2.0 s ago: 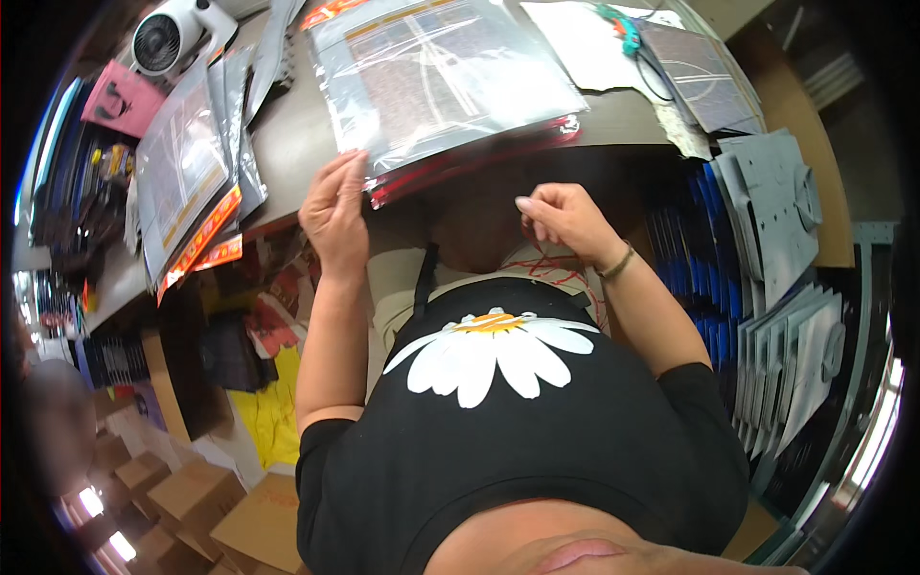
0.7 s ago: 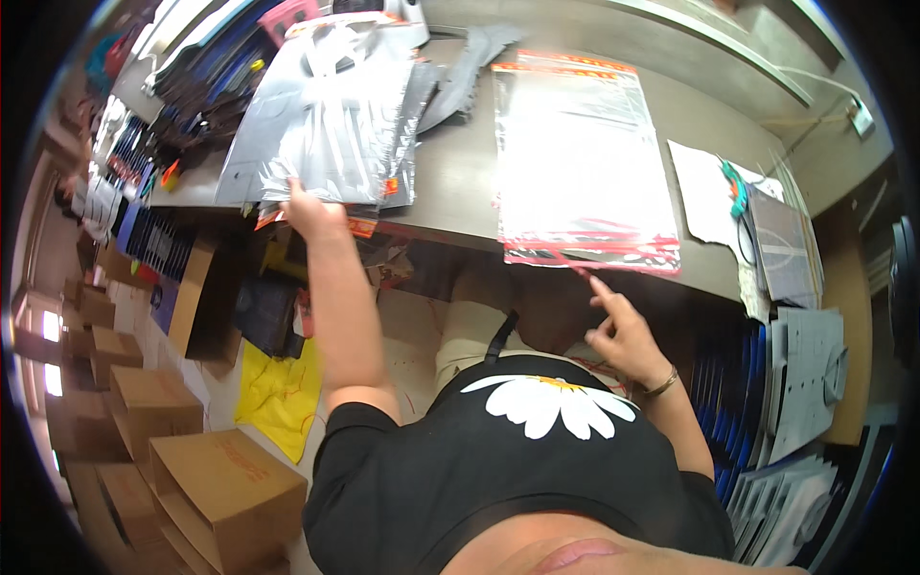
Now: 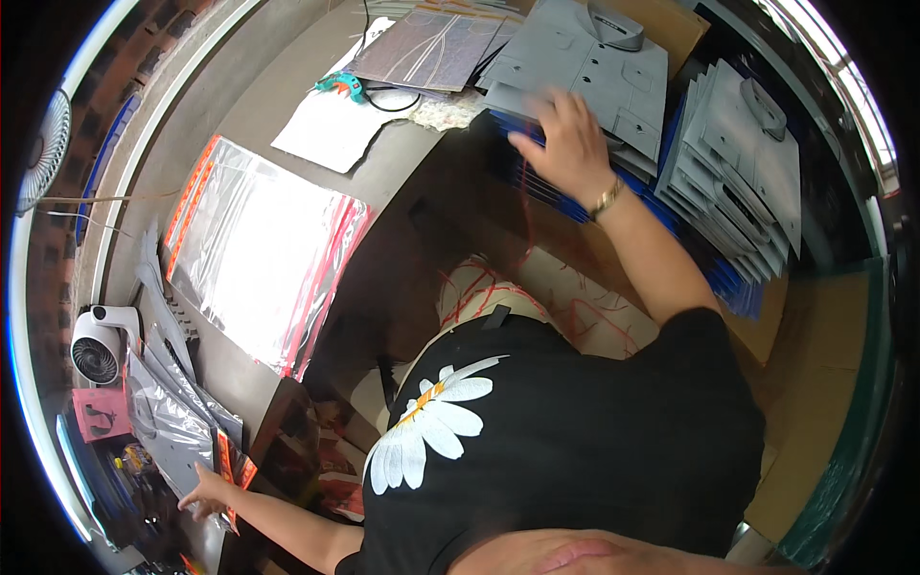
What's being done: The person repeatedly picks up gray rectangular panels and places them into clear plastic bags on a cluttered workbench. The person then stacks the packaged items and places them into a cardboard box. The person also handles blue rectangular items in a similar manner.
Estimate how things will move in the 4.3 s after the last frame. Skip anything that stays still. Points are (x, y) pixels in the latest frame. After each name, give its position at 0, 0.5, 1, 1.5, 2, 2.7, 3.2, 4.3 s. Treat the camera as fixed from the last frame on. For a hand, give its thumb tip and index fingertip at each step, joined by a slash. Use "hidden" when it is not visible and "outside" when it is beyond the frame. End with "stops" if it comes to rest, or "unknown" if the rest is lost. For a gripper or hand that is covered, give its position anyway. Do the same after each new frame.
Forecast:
bagged gray paper shirt set: (172, 428) (183, 447) stops
gray paper shirt panel: (589, 72) (553, 70) (328, 147) (343, 146) (544, 25) (407, 248) (338, 282) (343, 234)
clear bag with orange header: (263, 256) (263, 256) (263, 256) (263, 256) (263, 256) (237, 252) (227, 269) (222, 262)
thin red adhesive backing strip: (526, 208) (546, 113) (505, 237) (436, 296) (553, 211) (569, 262) (479, 313) hidden
left hand: (191, 462)/(178, 508) (260, 332)/(208, 335) (273, 258)/(276, 229) (299, 281)/(290, 261) (298, 297)/(291, 295) (280, 311)/(270, 311) (246, 334)/(246, 317) (277, 318)/(235, 330)
right hand: (520, 138)/(532, 100) (525, 5)/(523, 1) (587, 83)/(521, 70) (451, 54)/(432, 49) (432, 43)/(402, 69) (367, 156)/(381, 164) (310, 337)/(274, 313) (349, 310)/(312, 304)

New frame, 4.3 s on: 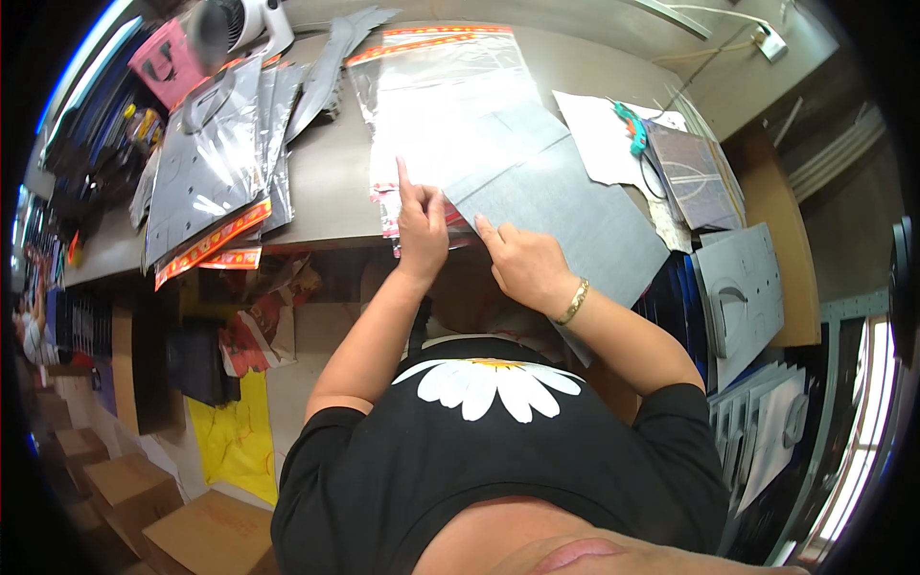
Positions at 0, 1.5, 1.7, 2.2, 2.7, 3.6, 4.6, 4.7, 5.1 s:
gray paper shirt panel: (561, 216) (515, 235) (486, 262) (515, 261) (542, 258) (542, 172) (526, 120) stops
clear bag with orange header: (446, 108) (518, 103) (513, 104) (544, 145) (580, 176) (559, 146) (577, 119) (577, 119) (553, 107)
paper jeans cutout: (693, 175) (693, 175) (693, 175) (693, 175) (693, 175) (693, 175) (618, 161) (563, 182) (522, 192)
left hand: (437, 196)/(397, 159) (368, 155)/(382, 160) (342, 159)/(367, 168) (369, 195)/(388, 195) (375, 190)/(396, 198) (391, 285)/(395, 261) (472, 225)/(476, 191) (468, 220)/(476, 190) (457, 201)/(473, 187)
right hand: (500, 260)/(483, 224) (587, 146)/(569, 145) (538, 139)/(527, 155) (578, 254)/(569, 265) (556, 193)/(543, 199) (652, 211)/(658, 218) (620, 228)/(622, 221) (599, 257)/(609, 238) (556, 245)/(537, 241)

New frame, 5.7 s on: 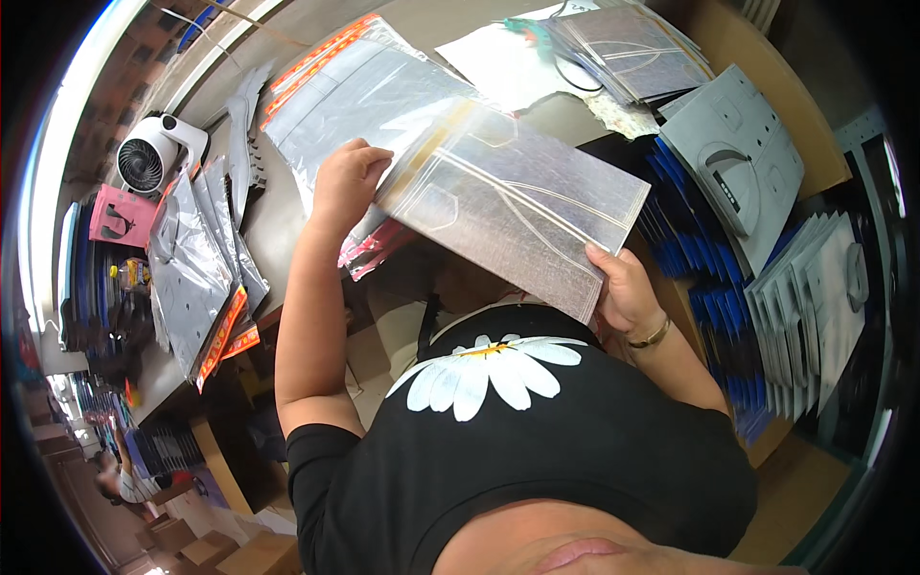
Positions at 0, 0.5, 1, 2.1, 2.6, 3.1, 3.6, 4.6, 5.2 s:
gray paper shirt panel: (352, 122) (352, 122) (352, 122) (352, 122) (352, 122) (327, 175) (345, 158) (255, 234) (184, 258)
clear bag with orange header: (352, 115) (350, 114) (348, 113) (387, 136) (374, 144) (343, 157) (349, 145) (255, 234) (186, 266)
paper jeans cutout: (515, 201) (529, 194) (507, 201) (369, 107) (369, 107) (342, 120) (344, 108) (255, 283) (183, 253)
left hand: (386, 162)/(390, 157) (385, 164)/(389, 157) (374, 169)/(377, 165) (411, 225)/(403, 188) (385, 217)/(386, 177) (373, 266)/(374, 253) (329, 250)/(326, 240) (197, 348)/(194, 332) (178, 329)/(153, 376)
right hand: (590, 248)/(570, 238) (598, 241)/(577, 244) (572, 252)/(560, 264) (519, 146)/(521, 142) (573, 297)/(572, 288) (515, 257)/(515, 251) (439, 134)/(429, 154) (474, 88)/(458, 97) (693, 186)/(715, 175)

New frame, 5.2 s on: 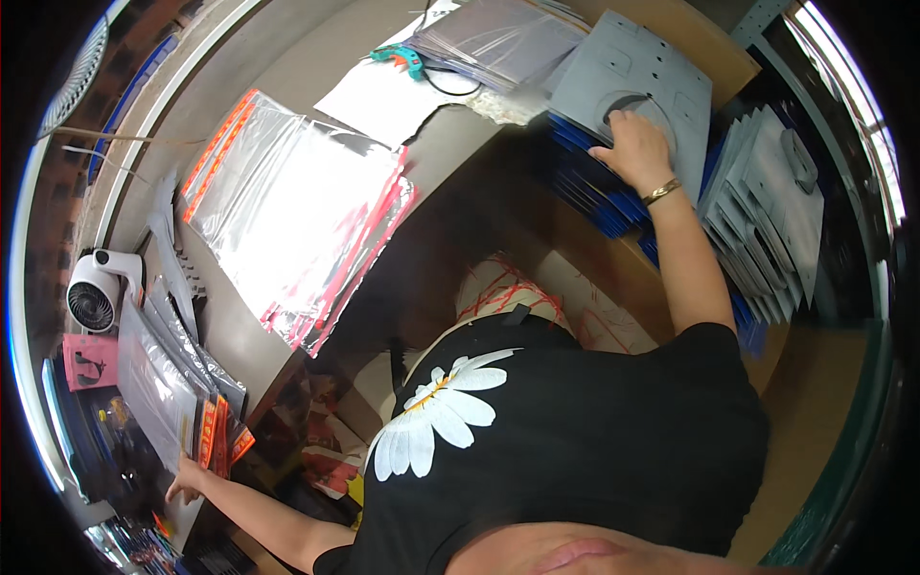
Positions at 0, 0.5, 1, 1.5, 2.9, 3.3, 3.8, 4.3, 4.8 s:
paper jeans cutout: (155, 377) (155, 397) stops
gray paper shirt panel: (635, 98) (569, 232) (445, 115) (676, 53) (354, 259) (357, 254) (344, 250) (350, 235) (362, 296)
clear bag with orange header: (295, 216) (295, 216) (295, 216) (295, 216) (225, 247) (226, 252) (229, 244) (236, 211) (271, 200)
left hand: (177, 450)/(173, 501) (436, 247)/(360, 157) (365, 231)/(380, 198) (312, 250)/(300, 241) (275, 288)/(248, 278) (268, 286)/(224, 288) (293, 275)/(245, 285) (256, 243)/(269, 229) (256, 288)/(269, 278)
right hand: (599, 144)/(617, 124) (669, 289)/(652, 268) (641, 38)/(608, 10) (606, 7)/(565, 19) (335, 309)/(288, 298) (315, 278)/(288, 281) (326, 270)/(285, 259) (327, 285)/(305, 256) (360, 152)/(357, 161)

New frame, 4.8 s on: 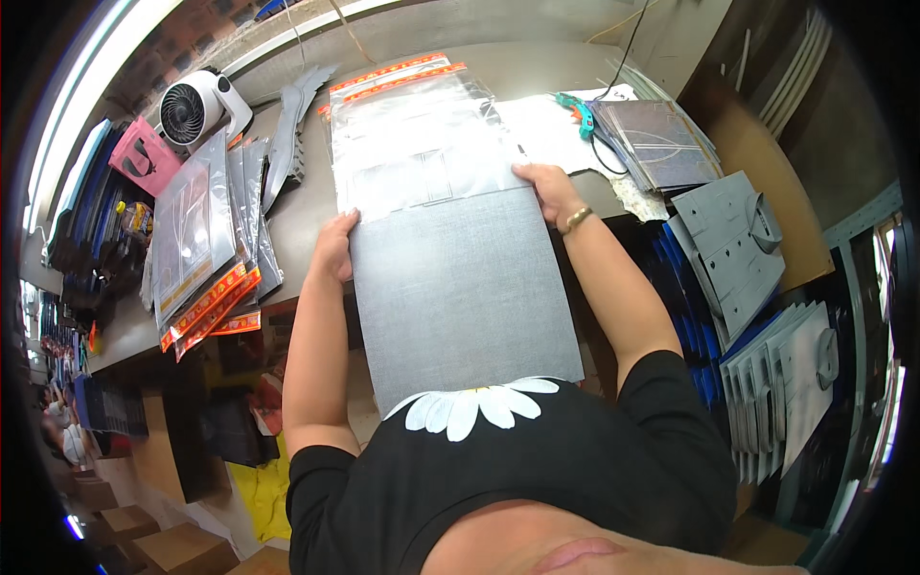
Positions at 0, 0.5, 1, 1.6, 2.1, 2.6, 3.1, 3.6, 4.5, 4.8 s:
gray paper shirt panel: (460, 273) (443, 251) (465, 224) (468, 162) (468, 162) (468, 162) (468, 162) (468, 162) (468, 162) (450, 190)
clear bag with orange header: (424, 151) (437, 187) (446, 222) (447, 167) (410, 163) (440, 161) (436, 150) (451, 177) (444, 189) (443, 182)
paper jeans cutout: (657, 144) (657, 144) (657, 144) (645, 141) (530, 201) (512, 303) (512, 247) (442, 146) stops
left hand: (356, 210)/(369, 211) (347, 240)/(376, 246) (373, 359)/(369, 333) (400, 238)/(375, 189) (433, 232)/(437, 220) (425, 197)/(427, 198) (439, 201)/(443, 195) (432, 242)/(433, 217) (372, 270)/(403, 232) (404, 284)/(409, 273)
right hand: (514, 165)/(505, 170) (528, 204)/(512, 211) (566, 311)/(570, 327) (632, 187)/(628, 184) (571, 252)/(551, 252) (585, 343)/(564, 328) (549, 279)/(545, 299) (569, 230)/(562, 223) (623, 373)/(622, 366) (553, 320)/(554, 317)

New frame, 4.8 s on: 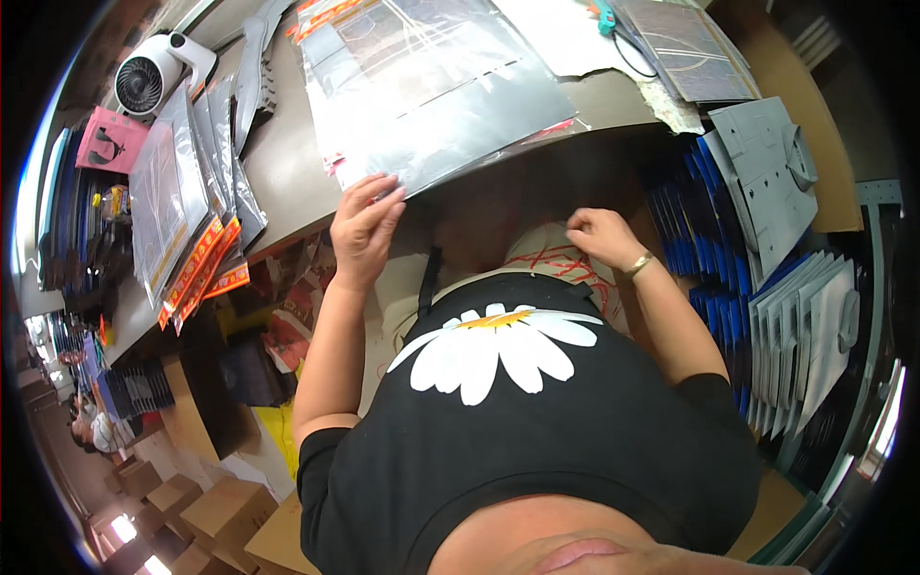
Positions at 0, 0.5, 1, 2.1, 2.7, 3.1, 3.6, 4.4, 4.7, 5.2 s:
gray paper shirt panel: (438, 89) (402, 79) (441, 103) (85, 251) (68, 255) (165, 214) (176, 206) stops
clear bag with orange header: (434, 82) (404, 69) (427, 92) (86, 251) (66, 251) (169, 220) (179, 214) stops
paper jeans cutout: (428, 46) (401, 46) (433, 42) (83, 255) (61, 244) hidden hidden hidden hidden hidden
gray paper shirt panel: (765, 180) (765, 180) (765, 180) (765, 180) (769, 169) (770, 172) (845, 156) (628, 86) (798, 143) (509, 240)
left hand: (399, 205)/(404, 193) (339, 180)/(343, 170) (192, 215)/(208, 189) (68, 281)/(78, 269) unknown
right hand: (574, 236)/(575, 231) (518, 80)/(502, 94) (625, 21)/(600, 23) (557, 122)/(556, 99) (718, 148)/(743, 132) (711, 126)/(728, 118) unknown

